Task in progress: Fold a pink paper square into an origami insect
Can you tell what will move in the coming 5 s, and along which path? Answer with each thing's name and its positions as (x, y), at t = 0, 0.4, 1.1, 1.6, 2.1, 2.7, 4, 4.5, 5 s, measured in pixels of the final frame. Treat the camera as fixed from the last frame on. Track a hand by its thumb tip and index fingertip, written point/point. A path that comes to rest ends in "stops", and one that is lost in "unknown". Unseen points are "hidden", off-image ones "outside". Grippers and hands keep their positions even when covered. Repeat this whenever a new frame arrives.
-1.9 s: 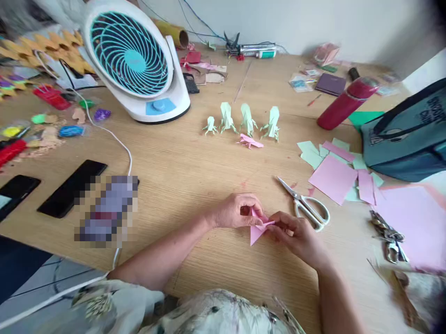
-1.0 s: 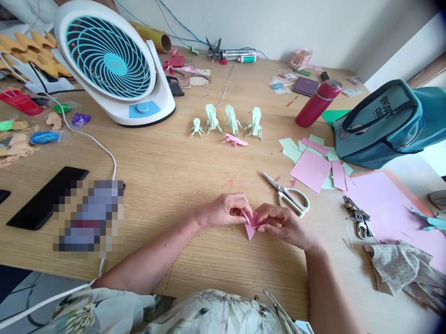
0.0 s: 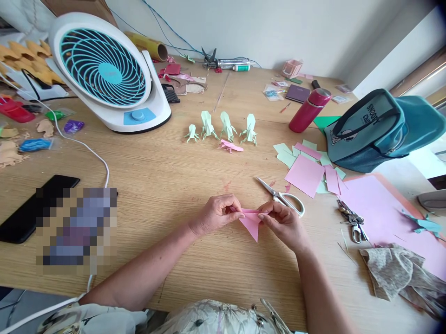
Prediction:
pink folded origami paper: (252, 223) (253, 221) (253, 219) (254, 217) (259, 211) (261, 210) (255, 211) (259, 210) (244, 210)
left hand: (247, 215)/(239, 216) (246, 210)/(237, 212) (244, 208)/(235, 211) (242, 206)/(245, 209) (245, 212)/(249, 212) (243, 212)/(241, 211) (235, 205)/(234, 213) (243, 207)/(245, 205) (240, 208)/(243, 204)
right hand: (258, 215)/(260, 218) (261, 212)/(264, 215) (263, 210)/(265, 214) (262, 211)/(266, 202) (248, 215)/(248, 218) (255, 211)/(255, 214) (259, 218)/(257, 203) (255, 215)/(260, 210) (251, 216)/(249, 214)

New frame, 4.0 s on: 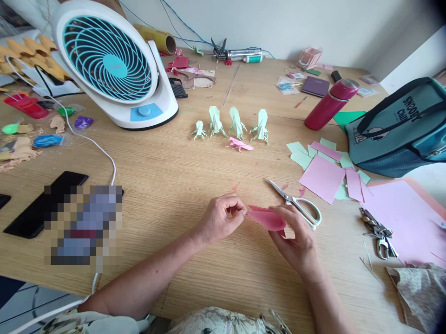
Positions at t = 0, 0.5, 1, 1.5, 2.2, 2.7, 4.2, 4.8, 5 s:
pink folded origami paper: (267, 218) (271, 217) (254, 217) (257, 218) (262, 224) (257, 225) (267, 226) (263, 229) (260, 231)
left hand: (244, 210)/(243, 220) (253, 214)/(255, 211) (249, 213)/(253, 210) (249, 216)/(258, 210) (256, 222)/(263, 220) (256, 223)/(266, 221) (261, 221)/(262, 222) (257, 221)/(257, 224) (255, 221)/(257, 224)
right hand: (271, 225)/(269, 211) (266, 222)/(272, 217) (262, 223)/(260, 221) (261, 224)/(255, 218) (264, 226)/(260, 223) (264, 224)/(263, 225) (268, 224)/(265, 222) (268, 222)/(261, 224) (263, 222)/(262, 227)

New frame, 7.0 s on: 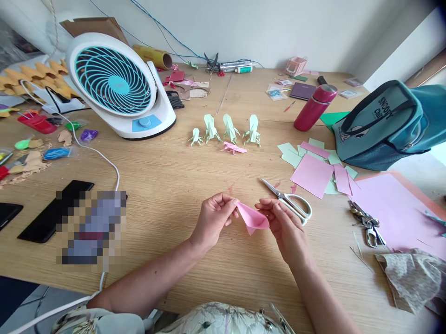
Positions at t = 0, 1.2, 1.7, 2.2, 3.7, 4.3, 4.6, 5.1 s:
pink folded origami paper: (252, 218) (244, 204) (240, 201) (248, 212) (260, 207) (262, 213) (256, 218) (251, 223)
left hand: (241, 201)/(236, 208) (233, 194)/(227, 200) (228, 191)/(222, 198) (236, 198)/(231, 204) (245, 208)/(241, 213) (251, 215)/(248, 214) (251, 215)/(245, 219) (246, 218)/(250, 223)
right hand: (273, 205)/(261, 202) (248, 216)/(249, 221) (252, 216)/(254, 223) (256, 217)/(252, 207) (256, 215)/(254, 211) (246, 219)/(246, 219) (241, 224)/(244, 225) (238, 227)/(239, 233)

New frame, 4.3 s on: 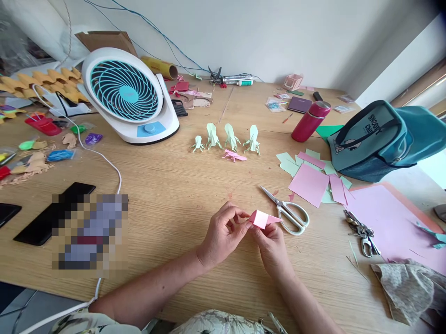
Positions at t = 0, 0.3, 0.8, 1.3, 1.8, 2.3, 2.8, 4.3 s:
pink folded origami paper: (262, 220) (256, 224) (252, 229) (249, 224) (245, 223) (245, 225) (246, 229) (256, 238)
left hand: (251, 222)/(249, 220) (251, 221)/(246, 226) (247, 224)/(250, 230) (246, 217)/(242, 223) (247, 213)/(240, 219) (248, 216)/(245, 221) (248, 220)/(249, 226) (250, 226)/(249, 229)
right hand: (247, 225)/(246, 225) (242, 230)/(245, 231) (239, 233)/(239, 239) (237, 232)/(238, 234) (257, 219)/(256, 232) (255, 220)/(253, 218) (250, 226)/(253, 230) (261, 240)/(262, 237)

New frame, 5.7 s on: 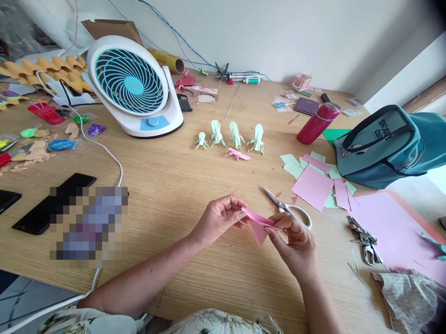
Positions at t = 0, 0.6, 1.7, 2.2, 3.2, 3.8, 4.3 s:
left hand: (251, 214)/(247, 210) (249, 214)/(246, 216) (251, 221)/(249, 223) (252, 223)/(249, 227) (253, 219)/(249, 220) (253, 222)/(252, 222) (253, 222)/(252, 224)
right hand: (267, 229)/(275, 234) (269, 225)/(275, 228) (265, 227)/(271, 220) (257, 228)/(264, 212) (261, 228)/(271, 214) (264, 227)/(276, 212) (265, 227)/(277, 212)

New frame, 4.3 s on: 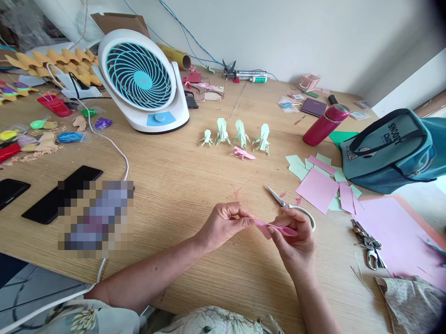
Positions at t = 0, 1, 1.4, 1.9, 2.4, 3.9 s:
pink folded origami paper: (272, 228) (265, 230) (267, 230) (267, 226) (264, 222) (250, 209)
left hand: (259, 221)/(257, 222) (253, 221)/(250, 226) (253, 218)/(253, 226) (255, 224)/(249, 230) (258, 223)/(249, 229) (251, 209)/(240, 215)
right hand: (270, 226)/(282, 212) (265, 225)/(271, 211) (268, 223)/(275, 209) (258, 227)/(264, 207) (263, 224)/(269, 206) unknown

